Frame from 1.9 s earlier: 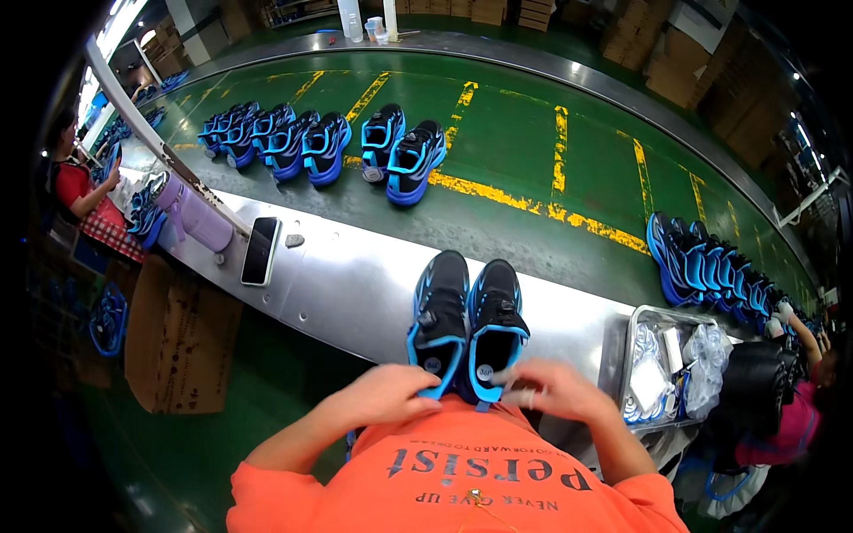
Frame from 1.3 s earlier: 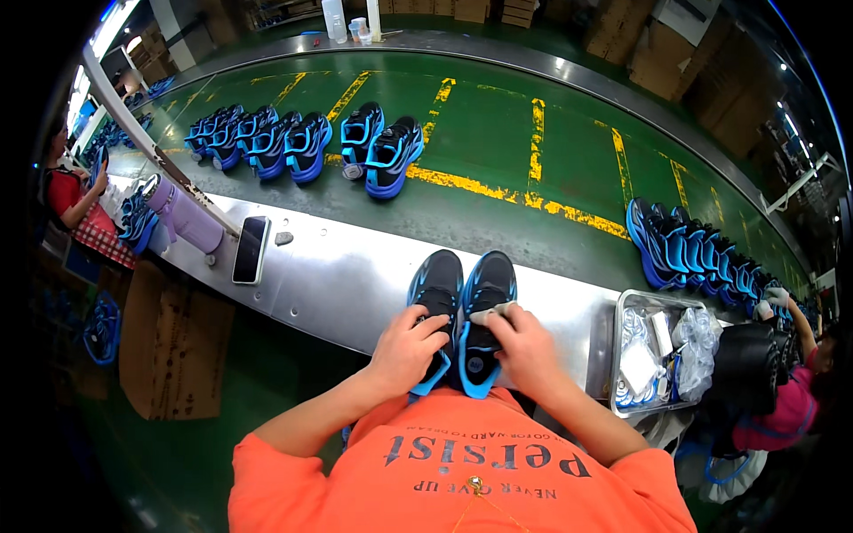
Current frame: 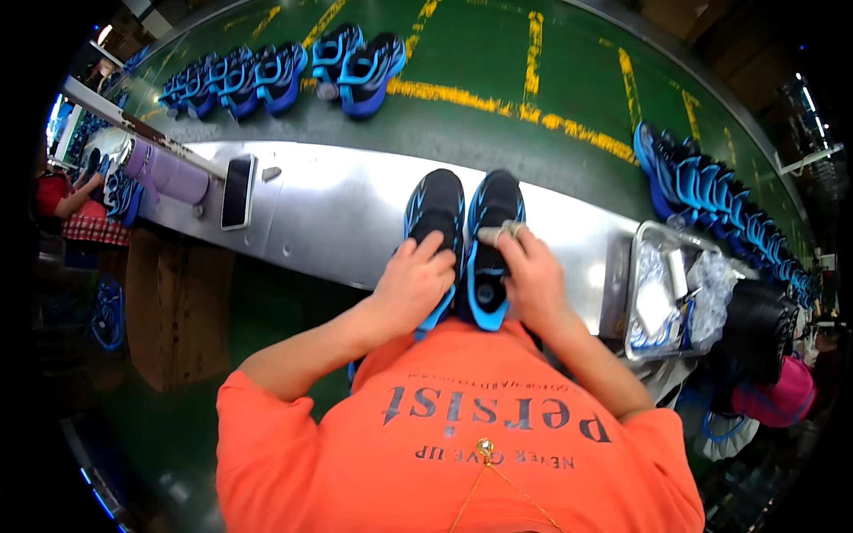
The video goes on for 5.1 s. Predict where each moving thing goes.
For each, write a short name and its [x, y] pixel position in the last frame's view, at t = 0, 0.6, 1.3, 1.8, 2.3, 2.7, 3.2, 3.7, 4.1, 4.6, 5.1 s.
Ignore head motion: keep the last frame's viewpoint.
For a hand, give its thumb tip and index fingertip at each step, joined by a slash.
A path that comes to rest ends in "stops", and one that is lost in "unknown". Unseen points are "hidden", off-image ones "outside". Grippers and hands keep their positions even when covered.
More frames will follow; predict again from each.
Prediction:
black and blue sneaker (left foot): [435, 243] [432, 246] [433, 249] [442, 248] [451, 248] [456, 250] [467, 253] [474, 245] stops
black and blue sneaker (right foot): [493, 247] [492, 246] [499, 235] [502, 251] [510, 251] [512, 252] [519, 253] [533, 255] [533, 250] [522, 250] [523, 243]
left hand: [439, 285]/[440, 281] [419, 271]/[447, 249] [445, 280]/[466, 254] [449, 282]/[466, 261] [464, 273]/[464, 263] [464, 271]/[467, 249] [466, 275]/[478, 253] [500, 283]/[524, 230] [521, 299]/[533, 284] [513, 299]/[517, 289] [519, 279]/[529, 283]
right hand: [510, 272]/[489, 235] [492, 281]/[483, 220] [473, 267]/[455, 229] [510, 264]/[496, 230] [516, 264]/[504, 245] [524, 260]/[516, 235] [519, 263]/[514, 240] [539, 290]/[520, 259] [516, 330]/[509, 325] [527, 264]/[520, 238] [524, 257]/[495, 229]

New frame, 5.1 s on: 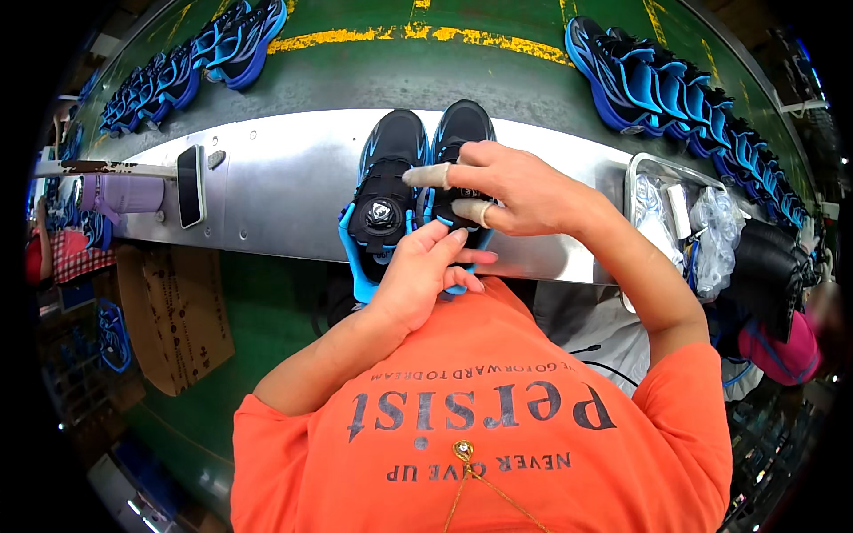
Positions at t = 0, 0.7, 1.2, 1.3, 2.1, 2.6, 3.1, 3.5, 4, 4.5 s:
black and blue sneaker (right foot): [461, 184] [461, 181] [461, 195] [460, 200] [478, 197] stops
left hand: [463, 229]/[478, 233] [463, 228]/[479, 233] [435, 263]/[451, 269] [373, 215]/[371, 186] [388, 244]/[404, 212] [397, 232]/[395, 196] [354, 240]/[374, 251] [380, 232]/[392, 234] [393, 237]/[408, 230] [401, 238]/[417, 229]
right hand: [465, 202]/[422, 172] [449, 217]/[414, 167] [457, 172]/[441, 133] [449, 140]/[444, 107] [355, 160]/[350, 134] [362, 159]/[359, 135] [357, 156]/[354, 137] [373, 135]/[360, 118] [407, 218]/[387, 193] [413, 225]/[388, 204]

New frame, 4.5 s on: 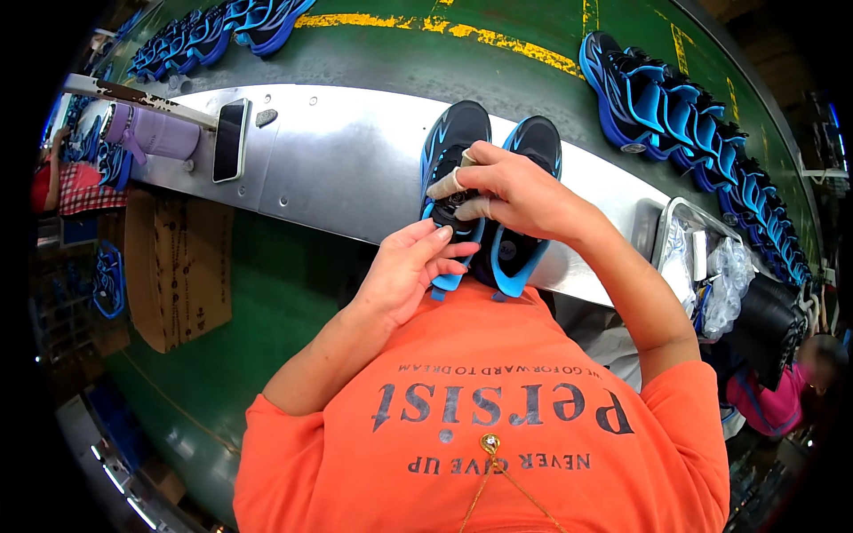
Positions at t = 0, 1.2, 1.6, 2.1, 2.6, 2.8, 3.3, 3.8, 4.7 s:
black and blue sneaker (left foot): [453, 191] [465, 194] [459, 196] [463, 197] [467, 194] [466, 176] [379, 16] stops
black and blue sneaker (right foot): [522, 204] [522, 204] [522, 204] [522, 204] [522, 204] [520, 200] [438, 7] stops
black and blue sneaker (left foot): [618, 89] [618, 89] [618, 89] [618, 89] [618, 89] [618, 89] [599, 62] [493, 208] [507, 222]
black and blue sneaker (right foot): [650, 103] [650, 103] [650, 103] [650, 103] [650, 103] [650, 103] [642, 90] [565, 217] [576, 241]
left hand: [446, 229]/[461, 223] [438, 227]/[443, 242] [467, 211]/[442, 200] [429, 240]/[443, 249] [472, 276]/[480, 241] [503, 261]/[506, 244] [603, 120]/[608, 91] [477, 306]/[486, 278] [507, 236]/[534, 214]
right hand: [461, 218]/[441, 193] [479, 196]/[465, 154] [457, 233]/[463, 169] [465, 222]/[440, 188] [491, 190]/[484, 162] [524, 166]/[519, 150] [633, 127]/[642, 107] [541, 315]/[546, 292] [587, 244]/[572, 207]

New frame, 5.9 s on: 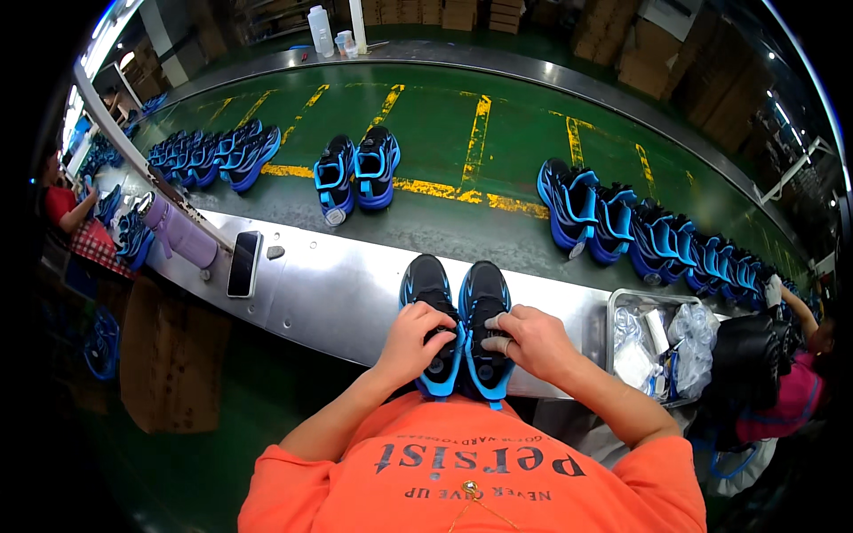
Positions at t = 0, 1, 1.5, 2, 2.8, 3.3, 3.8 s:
black and blue sneaker (left foot): [431, 324] [451, 327] [463, 326] [470, 328] stops
black and blue sneaker (right foot): [486, 329] [502, 332] [509, 332] stops
left hand: [450, 335]/[445, 324] [463, 332]/[466, 309] [465, 339]/[475, 317] [467, 331]/[473, 308] [468, 333]/[472, 312] [464, 340]/[475, 308] [459, 334]/[481, 314]
right hand: [492, 346]/[486, 328] [507, 351]/[498, 328] [514, 347]/[514, 327] [516, 355]/[511, 336] [517, 353]/[512, 329] [524, 327]/[519, 307] [508, 315]/[499, 305]

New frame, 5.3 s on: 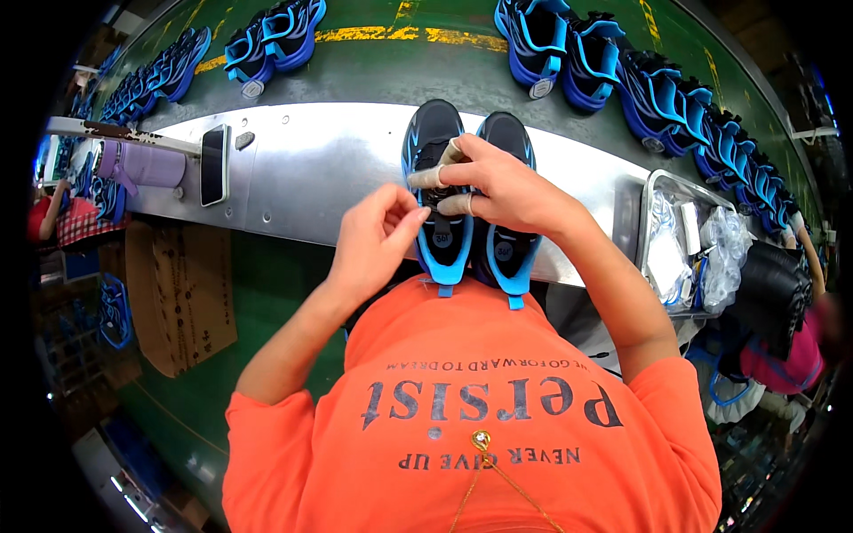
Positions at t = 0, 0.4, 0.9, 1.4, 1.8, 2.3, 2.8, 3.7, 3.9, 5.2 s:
black and blue sneaker (left foot): [439, 191] [439, 189] [366, 67] [334, 35] stops
black and blue sneaker (right foot): [509, 203] [509, 203] [426, 62] [402, 26] stops
black and blue sneaker (left foot): [532, 41] [532, 41] [532, 41] [532, 57] [485, 187] [486, 205] [489, 202] [507, 213] [503, 210] [518, 212]
black and blue sneaker (right foot): [592, 61] [592, 61] [592, 61] [595, 86] [597, 199] [573, 226] [578, 228] [601, 246] [600, 248] [628, 257]
left hand: [422, 215]/[411, 212] [481, 275]/[480, 257] [406, 21]/[389, 31] [537, 92]/[528, 75] [456, 278]/[457, 248] [459, 251]/[485, 240] [482, 226]/[502, 214] [499, 234]/[512, 212] [511, 218]/[510, 201] [523, 222]/[533, 197]
right hand: [448, 212]/[418, 173] [445, 200]/[437, 172] [587, 110]/[589, 91] [568, 119]/[577, 117] [564, 281]/[560, 229] [560, 249]/[548, 210] [552, 238]/[541, 201] [546, 260]/[547, 212] [556, 238]/[546, 216] [574, 247]/[568, 217]

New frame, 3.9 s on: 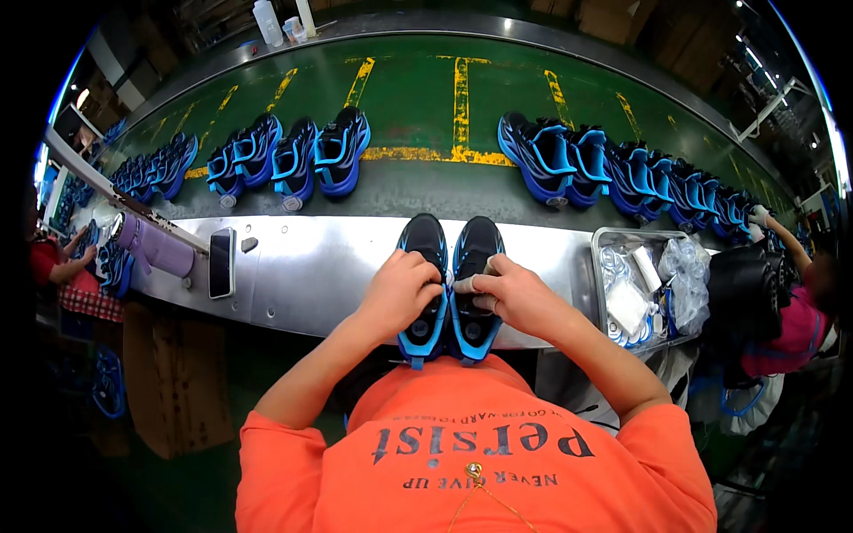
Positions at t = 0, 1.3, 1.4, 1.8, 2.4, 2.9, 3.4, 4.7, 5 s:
black and blue sneaker (left foot): [422, 284] [438, 286] [440, 284] [445, 285] [442, 277] stops
black and blue sneaker (right foot): [477, 286] [500, 288] [505, 286] [508, 287] [511, 284] [513, 280] stops
left hand: [438, 294]/[437, 281] [449, 295]/[452, 273] [446, 296]/[456, 277] [453, 296]/[457, 266] [499, 315]/[505, 319] [495, 314]/[504, 312] [495, 311]/[504, 310] [509, 298]/[481, 288] [504, 304]/[504, 282]
right hand: [478, 303]/[465, 286] [496, 307]/[482, 282] [506, 308]/[487, 285] [504, 300]/[496, 274] [498, 306]/[491, 282] [502, 297]/[495, 273] [496, 299]/[490, 276] [494, 308]/[496, 264] [492, 313]/[493, 268]

